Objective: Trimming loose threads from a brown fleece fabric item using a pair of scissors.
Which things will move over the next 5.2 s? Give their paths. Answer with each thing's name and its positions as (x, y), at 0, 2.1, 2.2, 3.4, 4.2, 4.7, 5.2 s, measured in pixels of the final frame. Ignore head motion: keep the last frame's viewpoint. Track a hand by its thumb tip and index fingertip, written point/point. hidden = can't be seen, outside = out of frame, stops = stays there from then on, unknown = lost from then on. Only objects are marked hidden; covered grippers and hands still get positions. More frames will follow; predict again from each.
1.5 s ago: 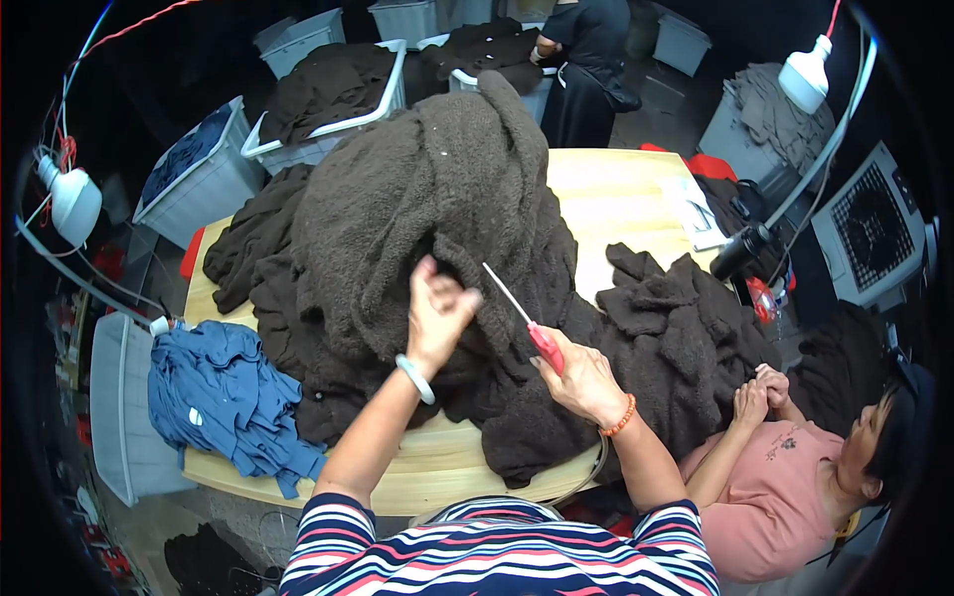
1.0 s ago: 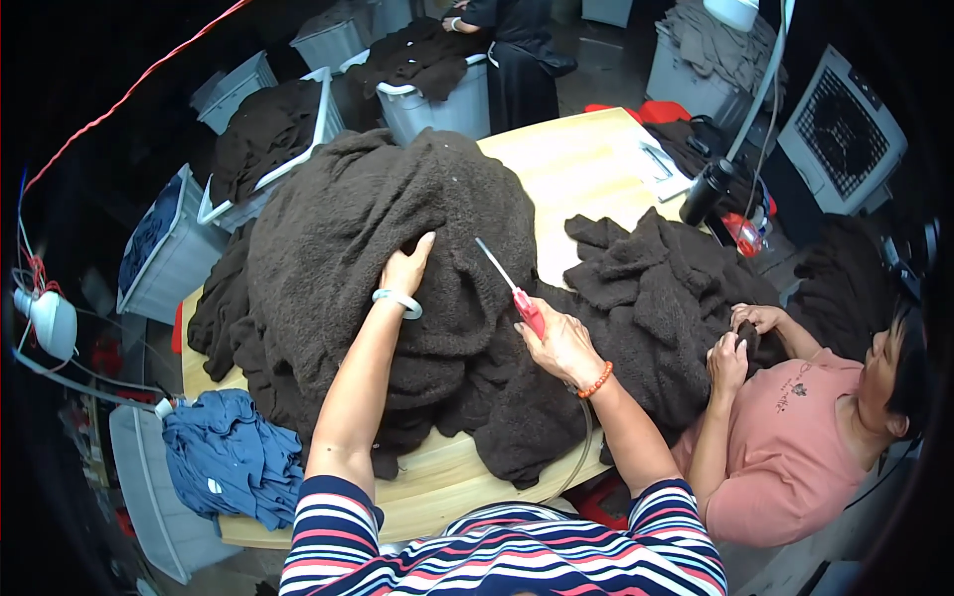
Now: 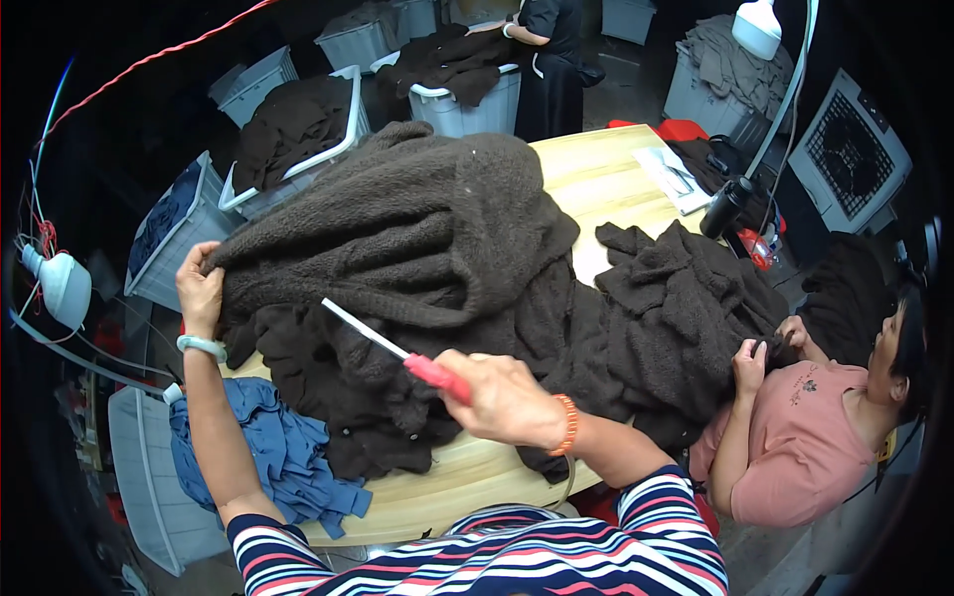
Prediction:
red-handled tool with long metal tip: (422, 368) (573, 270) (574, 269) (571, 274) (569, 290) (569, 314) (569, 377)
brown fleece cardigan: (402, 231) (440, 232) (442, 231) (446, 228) (449, 230) (440, 230) (431, 243)
left hand: (220, 270)/(221, 246) (485, 191)/(476, 190) (485, 194)/(479, 191) (478, 205)/(464, 187) (475, 234)/(475, 226) (484, 241)/(480, 233) (497, 324)/(496, 318)
right hand: (448, 386)/(445, 368) (571, 287)/(577, 283) (571, 284)/(578, 280) (572, 291)/(580, 286) (572, 307)/(581, 301) (575, 334)/(581, 326) (572, 396)/(577, 382)

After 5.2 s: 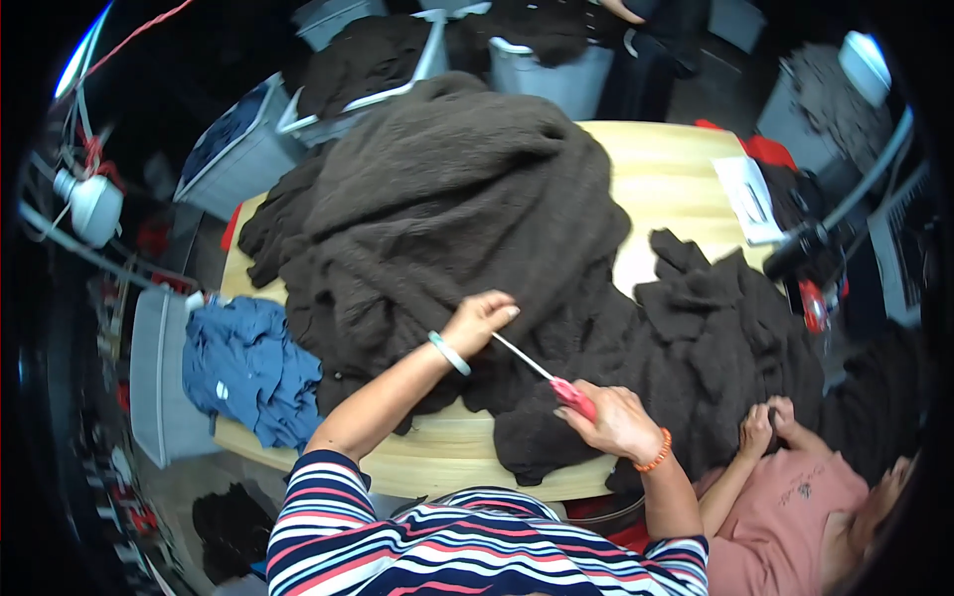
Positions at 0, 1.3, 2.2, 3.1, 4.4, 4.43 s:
red-handled tool with long metal tip: (565, 392) (552, 355) (544, 346) (532, 340) (525, 372) (521, 374)
brown fleece cardigan: (462, 209) (453, 212) (470, 218) (469, 221) (464, 231) (464, 231)
left hand: (511, 310)/(513, 303) (490, 271)/(500, 208) (502, 230)/(503, 218) (502, 256)/(495, 238) (441, 307)/(448, 277) (439, 313)/(444, 284)
right hand: (560, 414)/(572, 399) (542, 376)/(554, 361) (539, 366)/(556, 358) (530, 362)/(547, 352) (521, 397)/(539, 389) (515, 399)/(534, 392)

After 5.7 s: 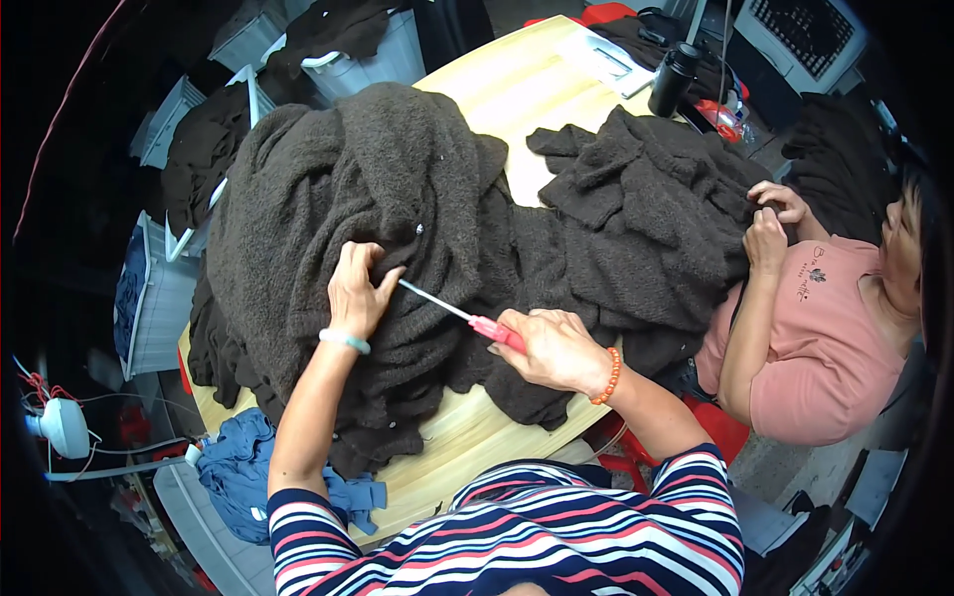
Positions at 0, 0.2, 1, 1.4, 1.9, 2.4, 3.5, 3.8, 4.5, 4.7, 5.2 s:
red-handled tool with long metal tip: (487, 328) (541, 302) (540, 302) (547, 303) (563, 288) (540, 237) (518, 224) (522, 225) (515, 223) (525, 224) (551, 256)
brown fleece cardigan: (355, 223) (351, 224) (370, 214) (371, 212) (367, 208) (366, 200) (370, 196) (371, 194) (368, 197) (371, 197) (374, 206)
left hand: (395, 272)/(379, 258) (456, 262)/(429, 248) (450, 251)/(448, 254) (455, 253)/(457, 253) (448, 197)/(436, 191) (450, 170)/(447, 163) (448, 179)/(441, 187) (447, 181)/(445, 170) (444, 190)/(448, 182) (445, 191)/(447, 178) (438, 252)/(431, 205)
right hand: (501, 348)/(510, 330) (544, 322)/(558, 311) (549, 325)/(559, 314) (557, 322)/(569, 311) (567, 308)/(579, 296) (544, 258)/(558, 250) (524, 243)/(538, 238) (526, 244)/(539, 237) (524, 243)/(537, 240) (531, 246)/(544, 243) (546, 276)/(556, 268)

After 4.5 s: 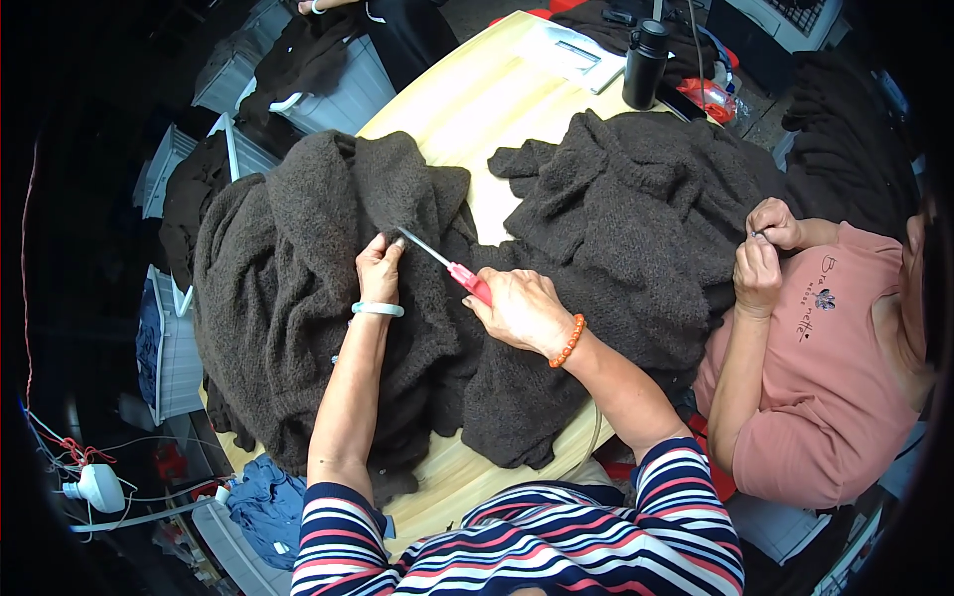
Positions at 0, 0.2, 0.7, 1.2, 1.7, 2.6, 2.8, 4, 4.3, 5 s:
red-handled tool with long metal tip: (465, 279) (477, 277) (508, 308) (443, 378) (404, 346) (469, 314) (441, 325) (429, 460) (420, 451) (384, 433)
brown fleece cardigan: (328, 261) (331, 260) (321, 284) (319, 294) (455, 274) (484, 299) stops
left hand: (403, 241)/(405, 232) (403, 241)/(404, 228) (392, 317)/(371, 277) (347, 315)/(343, 301) (639, 354)/(636, 335) (379, 408)/(371, 396) (366, 424)/(345, 415) (399, 478)/(390, 466) (332, 420)/(327, 411) (297, 386)/(295, 377)
right hand: (475, 300)/(492, 292) (484, 301)/(501, 293) (503, 331)/(516, 319) (446, 408)/(461, 390) (412, 361)/(403, 327) (468, 343)/(463, 309) (437, 356)/(428, 317) (438, 477)/(419, 451) (430, 470)/(416, 443) (394, 454)/(385, 429)

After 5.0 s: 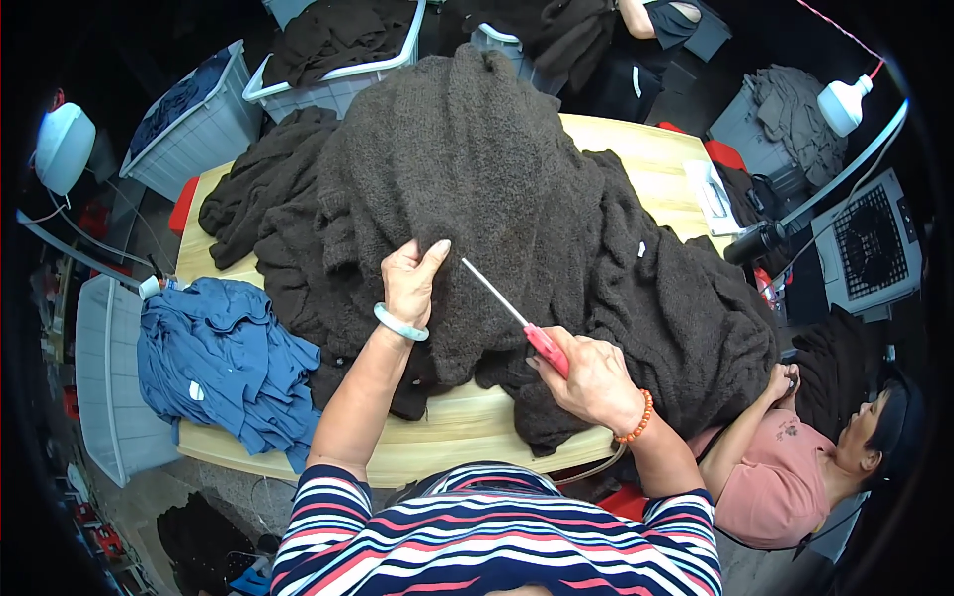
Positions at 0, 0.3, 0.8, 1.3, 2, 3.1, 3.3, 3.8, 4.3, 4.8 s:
red-handled tool with long metal tip: (540, 341) (524, 336) (521, 354) (649, 316) (596, 309) (577, 202) (618, 233) (630, 244) (614, 253) (659, 301)
brown fleece cardigan: (455, 201) (456, 193) (460, 182) (467, 240) (501, 230) (455, 198) (465, 193) (458, 188) (475, 202) (484, 183)
brown buttoned fleece garment: (566, 37) (566, 37) (566, 37) (566, 37) (430, 110) (294, 193) stops
left hand: (442, 246)/(445, 237) (442, 263)/(444, 254) (434, 261)/(440, 249) (599, 305)/(599, 300) (408, 194)/(388, 137) (368, 197)/(352, 188) (396, 168)/(385, 155) (528, 258)/(536, 245) (339, 166)/(342, 179) (580, 250)/(571, 247)
right hand: (537, 364)/(540, 338) (522, 365)/(527, 341) (528, 379)/(530, 354) (622, 333)/(619, 311) (588, 328)/(589, 304) (548, 218)/(562, 189) (598, 245)/(609, 226) (606, 255)/(607, 234) (594, 264)/(593, 246) (641, 307)/(642, 291)

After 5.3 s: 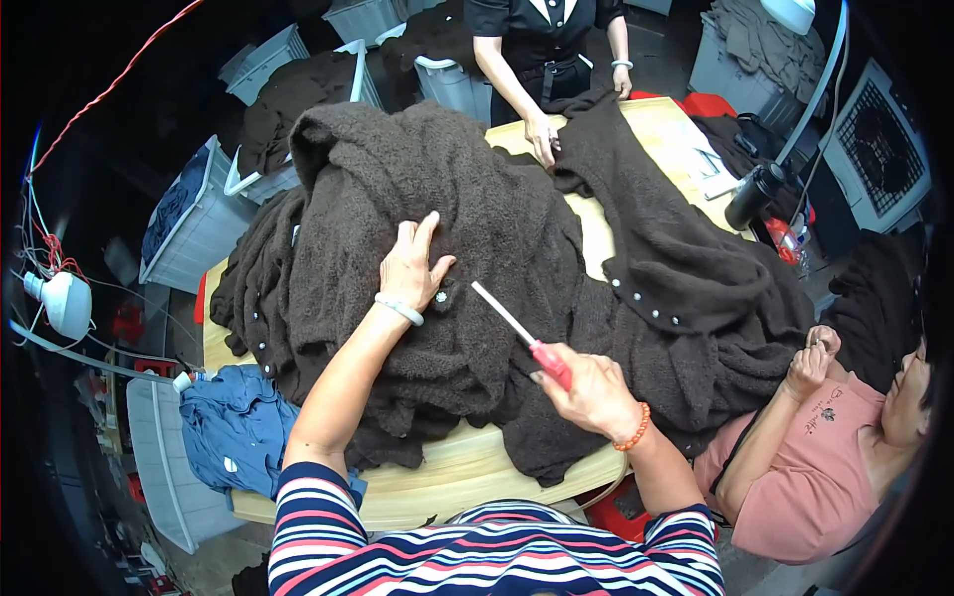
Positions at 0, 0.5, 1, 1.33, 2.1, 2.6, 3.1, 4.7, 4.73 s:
red-handled tool with long metal tip: (547, 359) (524, 365) (524, 391) (546, 377) (525, 403) (542, 374) (553, 338) (514, 401) (516, 398)
brown fleece cardigan: (425, 246) (427, 247) (421, 245) (424, 250) (420, 261) (426, 257) (419, 248) (421, 265) (420, 265)
left hand: (446, 257)/(430, 216) (444, 270)/(445, 261) (442, 280)/(435, 267) (417, 318)/(419, 288) (429, 334)/(426, 316) (442, 276)/(441, 268) (430, 220)/(424, 204) (391, 314)/(392, 295) (386, 312)/(386, 292)
right hand: (541, 378)/(544, 352) (525, 383)/(525, 359) (528, 406)/(530, 384) (538, 395)/(539, 372) (527, 419)/(527, 397) (540, 389)/(546, 371) (546, 358)/(552, 341) (520, 421)/(521, 402) (521, 419)/(522, 400)

